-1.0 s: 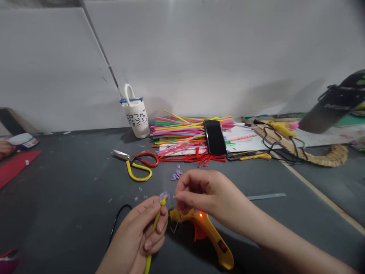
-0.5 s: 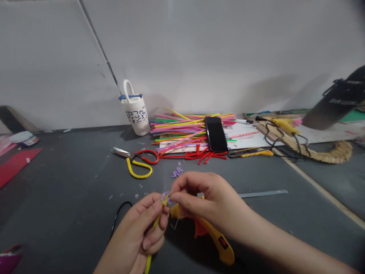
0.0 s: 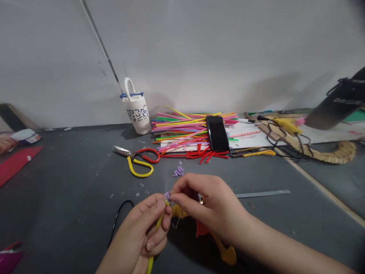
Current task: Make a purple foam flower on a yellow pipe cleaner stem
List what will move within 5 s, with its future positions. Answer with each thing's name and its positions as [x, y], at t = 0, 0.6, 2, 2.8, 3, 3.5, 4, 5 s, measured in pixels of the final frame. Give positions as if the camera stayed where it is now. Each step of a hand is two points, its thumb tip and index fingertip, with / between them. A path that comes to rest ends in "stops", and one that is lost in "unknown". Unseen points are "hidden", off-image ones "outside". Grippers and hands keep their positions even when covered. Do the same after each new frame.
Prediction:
purple flower on yellow pipe cleaner stem: [167, 199] [167, 199] [166, 220] [167, 224] [168, 222] [170, 226] [164, 226] [158, 202]
left hand: [170, 200]/[170, 211] [166, 201]/[168, 213] [170, 218]/[166, 215] [168, 227]/[170, 220] [168, 218]/[167, 213] [170, 225]/[168, 226] [162, 225]/[165, 221] [170, 209]/[169, 220]
right hand: [172, 196]/[173, 202] [173, 195]/[171, 193] [169, 231]/[163, 220] [169, 235]/[163, 227] [170, 236]/[162, 224] [165, 233]/[165, 228] [169, 234]/[158, 226] [174, 202]/[172, 199]

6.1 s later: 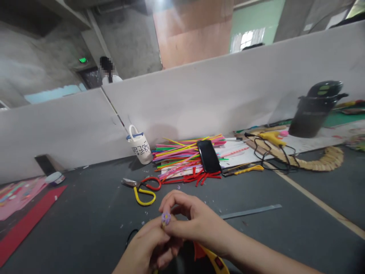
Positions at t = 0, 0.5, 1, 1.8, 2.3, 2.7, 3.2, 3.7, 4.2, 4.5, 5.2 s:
purple flower on yellow pipe cleaner stem: [165, 221] [173, 201] [172, 198] [174, 202] [176, 202] [167, 193] [174, 202] [173, 199] [173, 197] [174, 197] [175, 200]
left hand: [173, 234]/[176, 242] [183, 207]/[185, 223] [181, 198]/[185, 214] [181, 211]/[182, 226] [174, 198]/[176, 219] [172, 198]/[174, 210] [182, 209]/[184, 229] [176, 203]/[178, 219] [176, 202]/[176, 217] [176, 202]/[178, 215] [179, 202]/[180, 217]
right hand: [164, 229]/[169, 222] [178, 206]/[178, 198] [179, 198]/[177, 204] [182, 201]/[179, 202] [186, 195]/[184, 196] [188, 189]/[186, 192] [181, 198]/[177, 198] [180, 195]/[177, 205] [182, 195]/[178, 204] [179, 195]/[177, 201] [179, 197]/[179, 202]

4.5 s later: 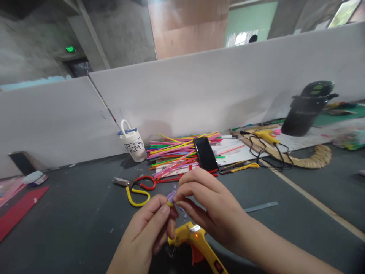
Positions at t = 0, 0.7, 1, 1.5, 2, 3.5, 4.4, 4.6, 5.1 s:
purple flower on yellow pipe cleaner stem: [171, 200] [172, 203] [172, 202] [170, 201] [173, 202] [177, 226] [171, 233] [171, 235] [168, 227]
right hand: [178, 198]/[175, 205] [177, 199]/[177, 205] [177, 200]/[176, 205] [180, 199]/[173, 198] [179, 200]/[176, 206] [171, 236]/[163, 231] [168, 238]/[164, 236] [166, 239]/[166, 238] [173, 229]/[172, 224]

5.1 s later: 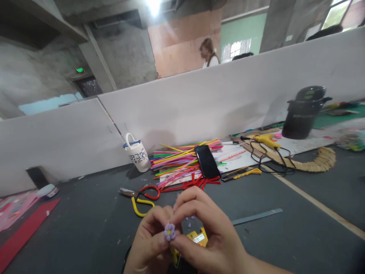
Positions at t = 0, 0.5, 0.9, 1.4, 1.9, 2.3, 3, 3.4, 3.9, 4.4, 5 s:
purple flower on yellow pipe cleaner stem: [169, 232] [170, 232] [164, 224] [161, 207] [149, 221] [169, 226] [190, 226] [187, 221] [185, 225] stops
yellow hot glue gun with orange trigger: [198, 240] [198, 240] [198, 240] [198, 244] [198, 229] [220, 202] [211, 201] [213, 203] [229, 212] [216, 227] [210, 232]
left hand: [173, 237]/[167, 234] [172, 237]/[164, 233] [166, 225]/[159, 226] [161, 208]/[158, 213] [152, 228]/[149, 221] [172, 233]/[171, 231] [191, 232]/[185, 222] [185, 222]/[183, 233] [187, 223]/[186, 237] [187, 224]/[191, 239] [194, 231]/[190, 246]
right hand: [174, 234]/[172, 229] [176, 235]/[175, 232] [179, 229]/[173, 225] [202, 258]/[216, 261] [207, 242]/[206, 239] [203, 218]/[202, 218] [194, 235]/[191, 208] [192, 219]/[193, 200] [201, 221]/[203, 215] [195, 215]/[196, 217] [192, 243]/[192, 225]

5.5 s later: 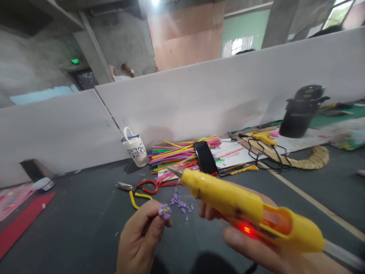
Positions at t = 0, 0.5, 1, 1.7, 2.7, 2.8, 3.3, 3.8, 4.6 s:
purple flower on yellow pipe cleaner stem: [165, 212] [158, 212] [158, 211] [157, 208] [134, 186] [128, 184] [148, 190] [174, 205] [187, 215]
yellow hot glue gun with orange trigger: [242, 210] [230, 228] [228, 227] [227, 227] [211, 205] [201, 203] [194, 230] [196, 234] [196, 234]
left hand: [165, 211]/[170, 220] [157, 213]/[165, 215] [156, 210]/[166, 213] [154, 212]/[163, 212] [135, 190]/[143, 194] [129, 187]/[138, 191] [146, 194]/[154, 199] [174, 209]/[178, 219] [188, 223]/[192, 225]
right hand: [210, 230]/[203, 226] [219, 245]/[208, 244] [223, 248]/[209, 229] [221, 248]/[205, 226] [212, 229]/[198, 210] [206, 228]/[192, 218] [190, 225]/[218, 242] [196, 216]/[194, 221] [195, 217]/[195, 227]

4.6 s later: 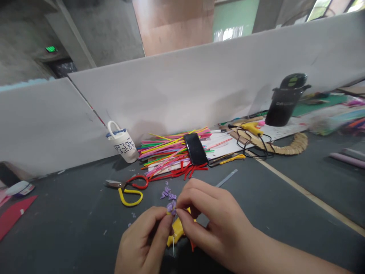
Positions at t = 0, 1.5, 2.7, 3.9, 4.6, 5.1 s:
purple flower on yellow pipe cleaner stem: [172, 209] [171, 208] [164, 218] [169, 231] [171, 222] [170, 221]
left hand: [174, 217]/[178, 218] [168, 219]/[179, 214] [166, 217]/[174, 227] [172, 229]/[168, 232] [172, 224]/[174, 225] unknown
right hand: [180, 210]/[180, 220] [178, 210]/[178, 219] [181, 223]/[168, 208] [174, 234]/[169, 227] [188, 220]/[181, 225] [183, 221]/[179, 230]

